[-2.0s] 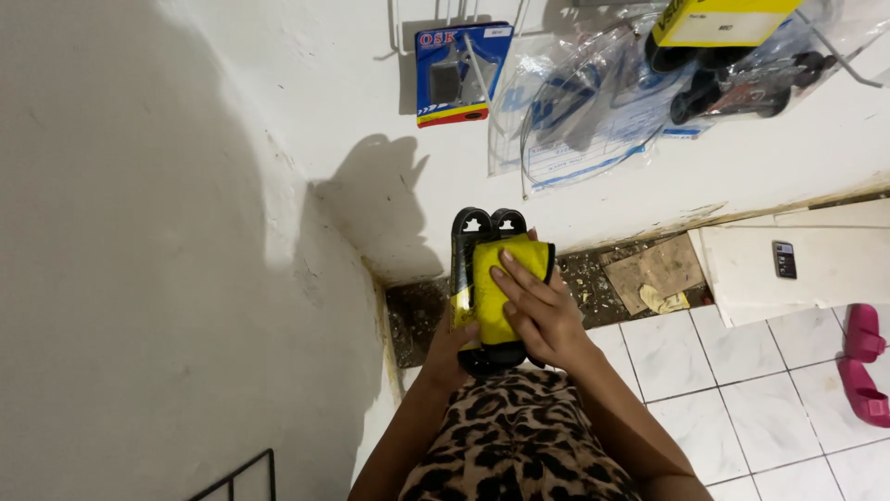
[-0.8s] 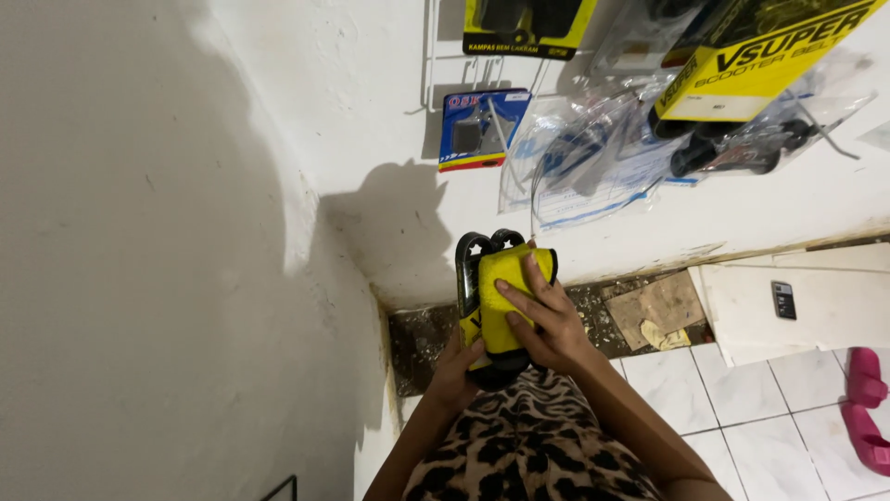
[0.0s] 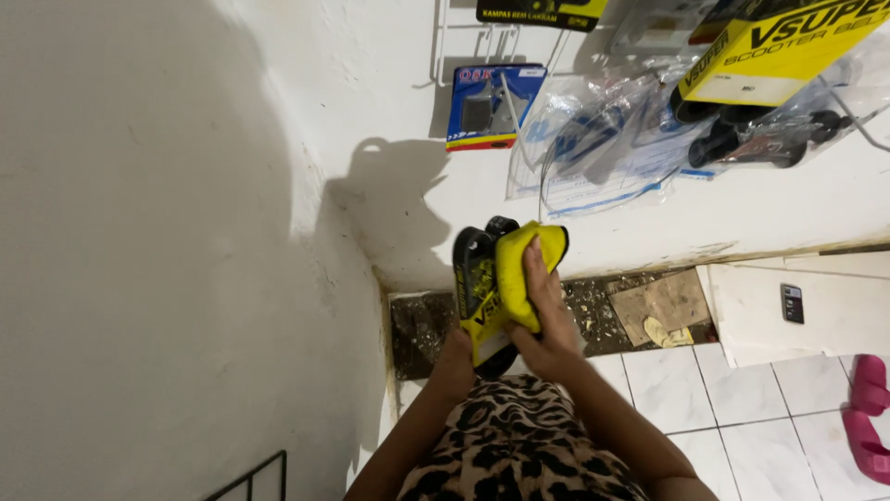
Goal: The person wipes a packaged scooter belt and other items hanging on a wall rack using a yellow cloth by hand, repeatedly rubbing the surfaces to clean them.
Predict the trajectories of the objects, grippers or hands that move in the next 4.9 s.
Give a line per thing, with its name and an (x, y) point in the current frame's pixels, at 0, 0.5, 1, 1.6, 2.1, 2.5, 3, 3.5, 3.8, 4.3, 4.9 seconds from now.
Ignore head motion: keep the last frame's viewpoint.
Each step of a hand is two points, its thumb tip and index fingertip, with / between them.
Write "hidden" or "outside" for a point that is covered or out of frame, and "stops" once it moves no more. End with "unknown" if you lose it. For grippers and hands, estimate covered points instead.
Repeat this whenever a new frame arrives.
scooter belt in black and yellow sleeve: (488, 296) (502, 306) (503, 308) (511, 321) (515, 326) (514, 326) (509, 323) (510, 322) (498, 310) (507, 315) (513, 323)
yellow cloth with black trim: (526, 269) (545, 280) (502, 307) (550, 282) (535, 288) (539, 293) (517, 323) (560, 283) (508, 343) (515, 309) (520, 305)
left hand: (461, 335)/(478, 302) (466, 341)/(486, 316) (467, 329)/(497, 321) (460, 335)/(493, 336) (469, 331)/(505, 336) (469, 330)/(504, 337) (462, 330)/(495, 336) (458, 328)/(496, 337) (448, 323)/(484, 326) (462, 335)/(488, 335) (461, 337)/(492, 332)
right hand: (509, 315)/(531, 249) (514, 308)/(554, 255) (485, 346)/(493, 305) (523, 320)/(529, 282) (518, 321)/(521, 290) (522, 323)/(523, 294) (517, 339)/(510, 322) (538, 309)/(537, 287) (501, 368)/(486, 352) (502, 342)/(497, 322) (509, 330)/(500, 320)

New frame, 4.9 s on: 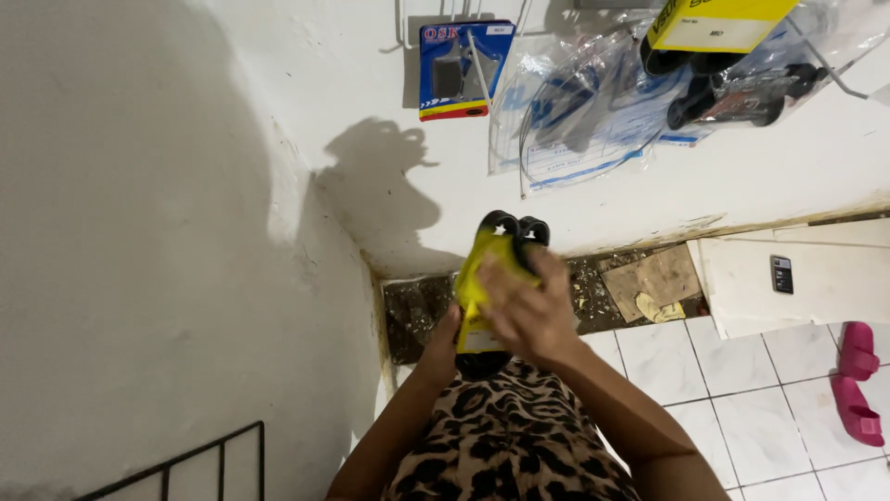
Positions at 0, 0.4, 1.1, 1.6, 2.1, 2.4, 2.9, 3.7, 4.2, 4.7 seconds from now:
scooter belt in black and yellow sleeve: (496, 295) (488, 287) (488, 291) (478, 288) (468, 275) (469, 272) (483, 284) (499, 298) stops
yellow cloth with black trim: (494, 270) (479, 298) (514, 247) (515, 259) (484, 317) (516, 283) (517, 291) (548, 269) (551, 278) (517, 300)
left hand: (446, 312)/(476, 305) (445, 309)/(473, 307) (440, 296)/(474, 300) (427, 295)/(467, 295) (418, 287)/(464, 290) (417, 288)/(466, 287) (432, 307)/(472, 309) (448, 309)/(484, 312) stops
right hand: (484, 296)/(473, 284) (468, 324)/(458, 312) (494, 289)/(497, 268) (494, 289)/(499, 255) (472, 342)/(469, 320) (495, 309)/(500, 281) (499, 302)/(547, 255) (562, 266)/(586, 245) (564, 266)/(560, 257) (524, 295)/(544, 294)

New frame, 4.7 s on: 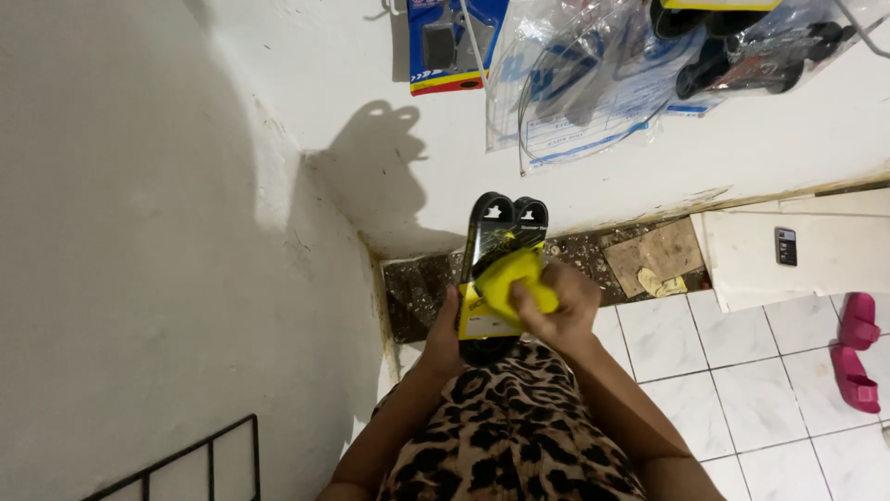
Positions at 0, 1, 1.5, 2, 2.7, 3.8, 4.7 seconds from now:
scooter belt in black and yellow sleeve: (498, 280) (490, 277) (472, 262) (458, 252) (466, 260) (452, 256) (451, 254)
yellow cloth with black trim: (515, 284) (498, 286) (513, 282) (505, 308) (511, 283) (510, 303) (514, 303)
left hand: (446, 288)/(487, 297) (435, 289)/(472, 297) (424, 287)/(465, 293) (421, 293)/(468, 281) (422, 293)/(474, 284) (425, 298)/(464, 274) (405, 284)/(461, 274)
right hand: (521, 279)/(543, 278) (504, 284)/(523, 282) (512, 285)/(528, 275) (498, 305)/(519, 292) (503, 284)/(523, 270) (508, 306)/(527, 294) (506, 304)/(526, 291)

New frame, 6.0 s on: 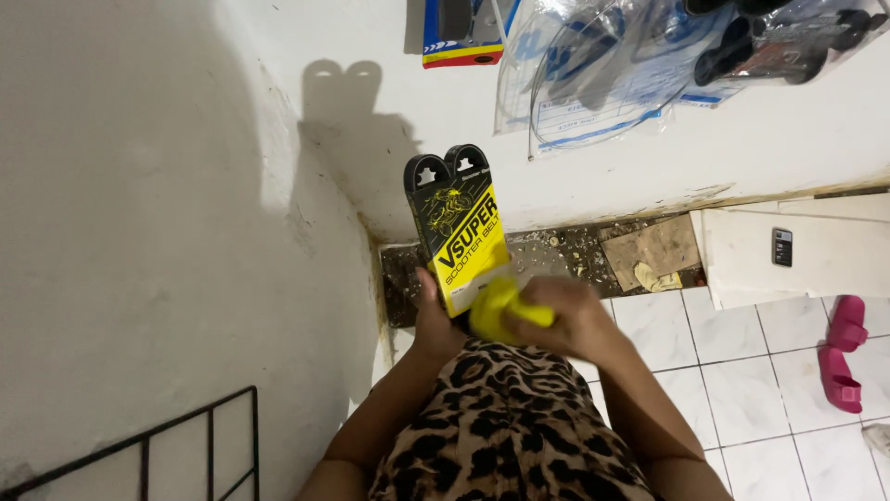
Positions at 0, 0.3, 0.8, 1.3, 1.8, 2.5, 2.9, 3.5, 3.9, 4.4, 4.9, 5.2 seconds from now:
scooter belt in black and yellow sleeve: (463, 238) (484, 247) (487, 260) (499, 265) (503, 271) (502, 256) (506, 247) (527, 274) (533, 291) (541, 319) (499, 277) (468, 262)
yellow cloth with black trim: (505, 310) (496, 303) (505, 315) (524, 287) (541, 248) (518, 278) (513, 292) (610, 248) (618, 224) (597, 249) (584, 238) (503, 322)
left hand: (411, 268)/(468, 262) (429, 270)/(478, 271) (443, 288)/(475, 263) (448, 289)/(478, 275) (495, 317)/(493, 255) (516, 313)/(498, 246) (516, 307)/(503, 246) (509, 323)/(529, 290) (520, 333)/(537, 306) (523, 359)/(540, 331) (486, 315)/(485, 284) (452, 274)/(460, 251)
right hand: (508, 314)/(526, 302) (499, 300)/(524, 284) (507, 312)/(528, 299) (522, 291)/(545, 275) (535, 248)/(564, 235) (522, 280)/(549, 270) (518, 294)/(548, 283) (611, 227)/(620, 225) (612, 212)/(643, 209) (574, 231)/(576, 214) (592, 206)/(593, 202) (502, 324)/(524, 301)

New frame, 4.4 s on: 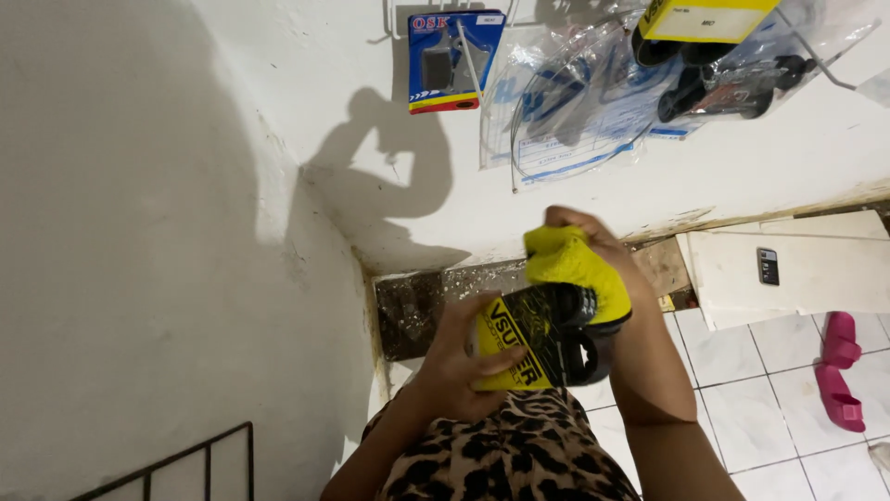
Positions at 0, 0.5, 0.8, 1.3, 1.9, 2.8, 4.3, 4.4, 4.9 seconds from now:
scooter belt in black and yellow sleeve: (528, 340) (489, 301) (458, 288) (462, 292) (480, 300) (473, 296) (489, 295) (496, 307) (488, 296)
yellow cloth with black trim: (577, 270) (566, 260) (493, 345) (490, 363) (510, 328) (491, 383) (477, 330) (501, 294) (484, 323)
left hand: (514, 380)/(527, 351) (478, 339)/(476, 309) (443, 300)/(451, 278) (450, 298)/(447, 270) (464, 303)/(460, 277) (463, 293)/(460, 269) (448, 290)/(488, 301) (454, 294)/(490, 307) (441, 295)/(476, 301)
right hand: (554, 254)/(555, 238) (571, 229)/(572, 225) (492, 347)/(513, 323) (495, 357)/(514, 338) (513, 326)/(530, 306) (495, 368)/(511, 352) (488, 338)/(500, 317) (510, 300)/(524, 285) (494, 314)/(517, 310)

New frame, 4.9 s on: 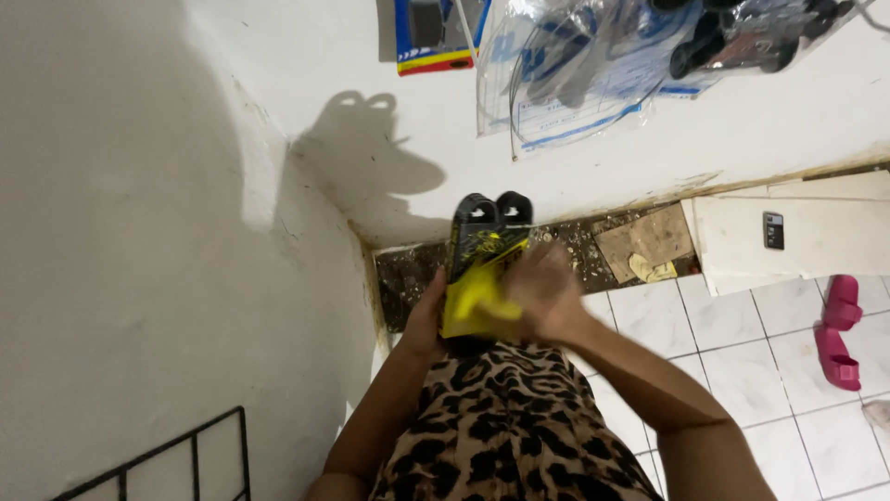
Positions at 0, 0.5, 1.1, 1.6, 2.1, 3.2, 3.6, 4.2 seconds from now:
scooter belt in black and yellow sleeve: (485, 273) (476, 263) (492, 283) (491, 286) (485, 276) (498, 253) (499, 256) (500, 264)
yellow cloth with black trim: (481, 301) (488, 306) (541, 247) (543, 248) (539, 241) (543, 287) (563, 243) (562, 246)
left hand: (437, 272)/(473, 278) (430, 264)/(473, 272) (445, 275)/(478, 290) (453, 288)/(474, 298) (440, 274)/(469, 288) (472, 232)/(497, 233) (490, 230)/(487, 222) (493, 234)/(488, 232)
right hand: (491, 291)/(515, 287) (491, 302)/(506, 295) (533, 249)/(559, 233) (540, 250)/(562, 243) (537, 238)/(560, 231) (536, 284)/(564, 275) (557, 236)/(584, 231) (556, 244)/(577, 235)

